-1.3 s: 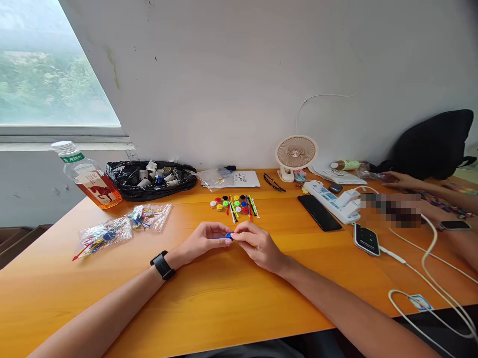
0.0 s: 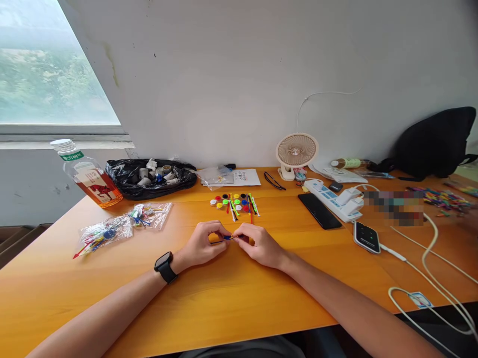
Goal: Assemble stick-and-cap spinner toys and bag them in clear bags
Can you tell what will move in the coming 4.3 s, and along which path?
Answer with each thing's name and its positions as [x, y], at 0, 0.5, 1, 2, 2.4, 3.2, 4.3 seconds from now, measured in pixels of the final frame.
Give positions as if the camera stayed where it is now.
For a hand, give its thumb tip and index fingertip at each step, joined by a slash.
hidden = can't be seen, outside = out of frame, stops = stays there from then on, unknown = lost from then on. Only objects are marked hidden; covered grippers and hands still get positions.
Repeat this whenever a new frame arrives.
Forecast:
blue plastic stick: [228, 238] [230, 236] [228, 229] [206, 207] [206, 209] [208, 207] [207, 216]
blue round cap: [228, 238] [231, 233] [229, 229] [207, 206] [207, 207] [208, 207] [201, 221]
white plastic stick: [232, 210] [232, 210] [232, 210] [232, 210] [232, 210] [232, 210] [232, 222]
left hand: [227, 242]/[230, 239] [231, 235]/[230, 230] [228, 232]/[225, 226] [204, 208]/[204, 203] [204, 209]/[204, 204] [206, 209]/[205, 205] [211, 221]/[213, 219]
right hand: [235, 240]/[233, 241] [239, 230]/[235, 226] [248, 222]/[254, 241] [237, 237]/[233, 230] [236, 240]/[231, 232] [236, 241]/[230, 233] [236, 245]/[230, 241]

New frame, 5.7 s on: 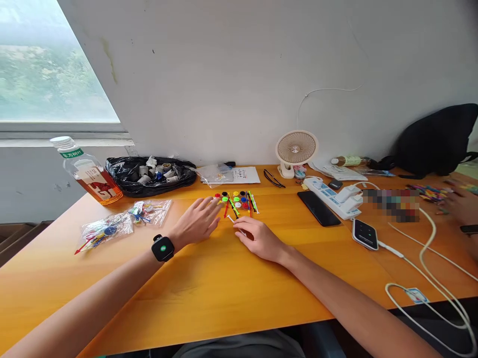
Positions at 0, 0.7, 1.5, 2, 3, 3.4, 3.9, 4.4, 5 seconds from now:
white plastic stick: [232, 222] [232, 224] [237, 220] [230, 231] [229, 231] [229, 231] [232, 233] stops
left hand: [218, 220]/[225, 207] [213, 212]/[220, 199] [235, 239]/[239, 230] [233, 238]/[237, 235] [233, 232]/[233, 232] [232, 232]/[233, 232] [234, 237]/[234, 237] [236, 239]/[233, 237] [231, 235]/[231, 214]
right hand: [237, 234]/[230, 230] [239, 231]/[233, 235] [244, 222]/[238, 221] [237, 232]/[232, 235] [239, 229]/[235, 234] [240, 231]/[236, 236] [241, 232]/[237, 238] [239, 233]/[237, 239] [249, 207]/[243, 221]

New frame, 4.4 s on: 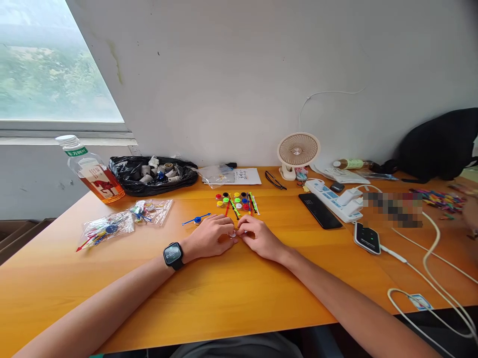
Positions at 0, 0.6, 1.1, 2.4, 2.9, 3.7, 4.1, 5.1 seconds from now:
blue plastic stick: [197, 219] [197, 219] hidden [213, 229] [233, 234] [246, 244] [271, 227] [285, 221]
blue round cap: [198, 220] hidden hidden [213, 228] [233, 234] [249, 238] [259, 233] [284, 221]
white plastic stick: [233, 234] [233, 233] [233, 233] [233, 233] [238, 232] [252, 234] [261, 227] [284, 211]
white round cap: [233, 235] [233, 232] [233, 232] [233, 232] [241, 232] [253, 234] [262, 227] [284, 212]
red plastic stick: [227, 210] [227, 210] [227, 210] [227, 210] [227, 210] [227, 210] [227, 210] [229, 220]
left hand: [237, 240]/[234, 238] [232, 236]/[232, 214] [216, 209]/[216, 211] [212, 224]/[210, 228] [229, 235]/[232, 233] [218, 215]/[223, 202] [222, 221]/[230, 206] [228, 233]/[232, 224]
right hand: [240, 234]/[238, 240] [250, 208]/[244, 222] [244, 218]/[247, 228] [245, 219]/[248, 228] [243, 223]/[244, 229] [246, 237]/[250, 238] [270, 225]/[270, 228] [238, 242]/[228, 234]

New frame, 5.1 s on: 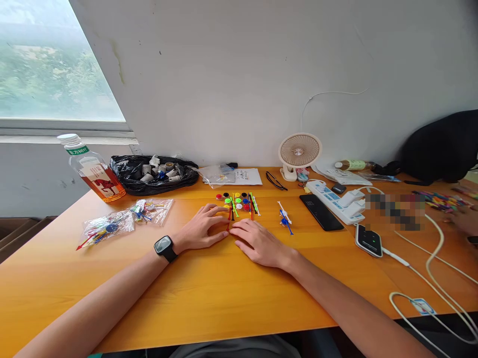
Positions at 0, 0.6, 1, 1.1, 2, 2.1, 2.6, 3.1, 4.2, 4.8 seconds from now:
red plastic stick: [229, 220] [214, 207] [205, 199] [208, 197] [208, 205] [208, 205] [207, 205] [204, 207] [224, 231] [233, 224]
red round cap: [219, 196] [219, 196] [219, 196] [219, 196] [219, 196] [219, 196] [222, 198] [210, 207] [234, 234] [233, 235]
left hand: [228, 233]/[232, 224] [214, 217]/[209, 222] [205, 202]/[205, 203] [205, 201]/[207, 200] [208, 204]/[216, 196] [209, 205]/[217, 197] [209, 206]/[218, 199] [199, 204]/[203, 208] [222, 237]/[228, 236] [226, 225]/[235, 224]
right hand: [238, 242]/[228, 234] [240, 239]/[234, 237] [240, 240]/[235, 237] [240, 240]/[235, 238] [240, 241]/[235, 237] [240, 241]/[235, 237] [240, 242]/[235, 237] [240, 242]/[235, 237] [236, 239]/[232, 236] [237, 229]/[241, 228]

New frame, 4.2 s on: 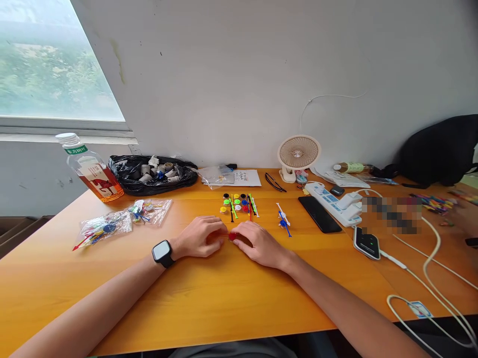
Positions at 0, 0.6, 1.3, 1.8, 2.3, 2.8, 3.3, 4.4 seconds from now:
red plastic stick: [223, 233] [232, 225] [232, 236] [234, 236] [233, 238] [234, 237] [237, 233] [233, 239]
left hand: [220, 238]/[226, 238] [225, 227]/[234, 225] [232, 239]/[235, 238] [231, 239]/[231, 243] [230, 241]/[229, 245] [233, 239]/[231, 243] [237, 240]/[240, 237] [219, 217]/[222, 213]
right hand: [235, 240]/[231, 238] [235, 231]/[239, 229] [237, 235]/[239, 227] [236, 237]/[237, 231] [234, 238]/[237, 235] [238, 235]/[239, 233] [240, 233]/[242, 232] [252, 216]/[247, 227]

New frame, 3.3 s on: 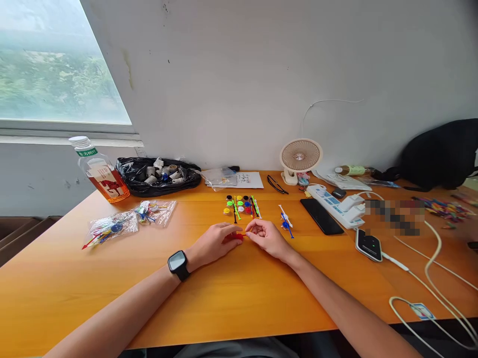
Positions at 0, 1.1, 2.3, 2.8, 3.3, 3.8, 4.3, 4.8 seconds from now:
blue plastic stick: [287, 226] [287, 226] [272, 213] [250, 230] [260, 212] [245, 227] [243, 234] [244, 237]
blue round cap: [285, 226] [285, 226] [275, 217] [255, 233] [261, 214] [247, 229] [246, 235] [246, 237]
white plastic stick: [285, 216] [285, 216] [262, 209] [239, 229] [219, 215] [226, 227] [228, 233] [225, 236]
white round cap: [285, 216] [285, 216] [261, 210] [239, 229] [221, 215] [227, 228] [227, 234] [226, 233]
left hand: [240, 241]/[243, 238] [223, 218]/[226, 214] [221, 218]/[224, 217] [235, 234]/[240, 227] [217, 215]/[221, 215] [223, 225]/[225, 226] [230, 236]/[234, 234] [230, 238]/[234, 230]
right hand: [244, 233]/[245, 233] [255, 216]/[250, 228] [265, 210]/[264, 213] [244, 229]/[239, 228] [261, 214]/[255, 213] [247, 229]/[244, 230] [244, 237]/[240, 236] [242, 241]/[240, 240]

